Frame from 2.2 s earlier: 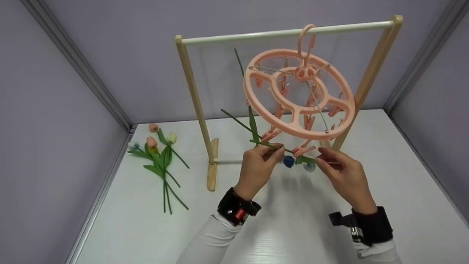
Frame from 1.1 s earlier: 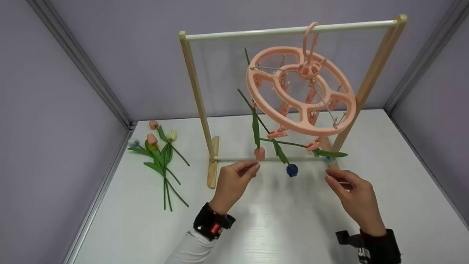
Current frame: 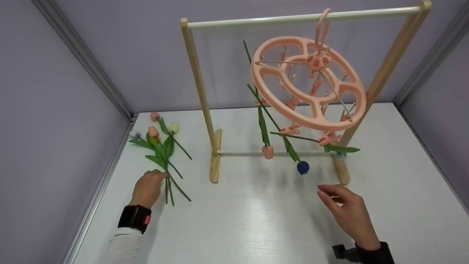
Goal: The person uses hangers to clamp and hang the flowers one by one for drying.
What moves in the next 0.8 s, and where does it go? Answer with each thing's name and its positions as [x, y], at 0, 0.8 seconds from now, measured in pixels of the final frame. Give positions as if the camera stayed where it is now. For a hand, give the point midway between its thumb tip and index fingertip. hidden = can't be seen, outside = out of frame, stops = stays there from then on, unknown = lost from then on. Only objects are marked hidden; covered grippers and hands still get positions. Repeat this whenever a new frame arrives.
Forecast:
left hand: [166, 178] [175, 175]

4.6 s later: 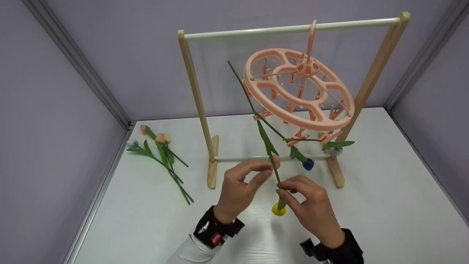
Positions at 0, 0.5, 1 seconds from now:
yellow tulip: [279, 183] [284, 178] [291, 176]
left hand: [269, 166] [236, 91] [249, 88]
right hand: [279, 189] [282, 186] [291, 186]

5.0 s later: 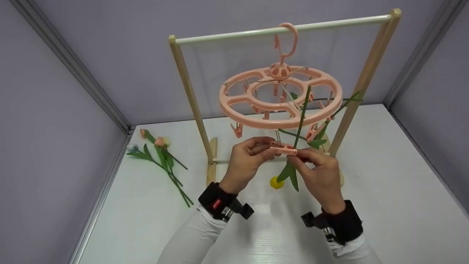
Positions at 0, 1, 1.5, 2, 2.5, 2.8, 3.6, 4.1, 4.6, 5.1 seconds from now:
yellow tulip: [296, 144] [290, 142] [283, 142] [277, 141] stops
cream white tulip: [171, 169] [171, 169] [171, 169] [171, 169] [171, 169] [171, 169] [171, 169] [172, 170] [175, 169] [175, 157]
left hand: [276, 145] [276, 135] [273, 134] [271, 132] [266, 131] [248, 134] [177, 177] [177, 180] [182, 176] [181, 158]
right hand: [290, 154] [291, 156] [298, 161] [301, 163] [302, 165] [304, 168] [301, 186] [299, 192] stops

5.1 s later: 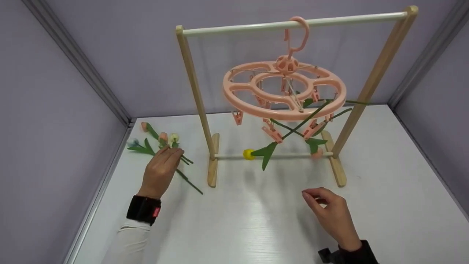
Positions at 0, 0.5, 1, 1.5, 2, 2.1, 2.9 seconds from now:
cream white tulip: [177, 152] [192, 165] [240, 193] [268, 194] [276, 191] [277, 191] [285, 192]
left hand: [183, 153] [195, 161] [235, 179] [265, 184] [241, 146] [235, 135] [239, 107]
right hand: [303, 192] [296, 194] [270, 201] [264, 196] [271, 193] [272, 193] [277, 194]

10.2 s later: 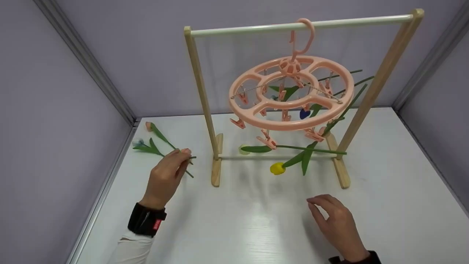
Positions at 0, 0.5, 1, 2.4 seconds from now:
peach pink tulip: [185, 158] [216, 180] [254, 198] [278, 188]
left hand: [191, 157] [211, 166] [252, 180] [228, 120]
right hand: [307, 202] [295, 204] [269, 202] [274, 200]

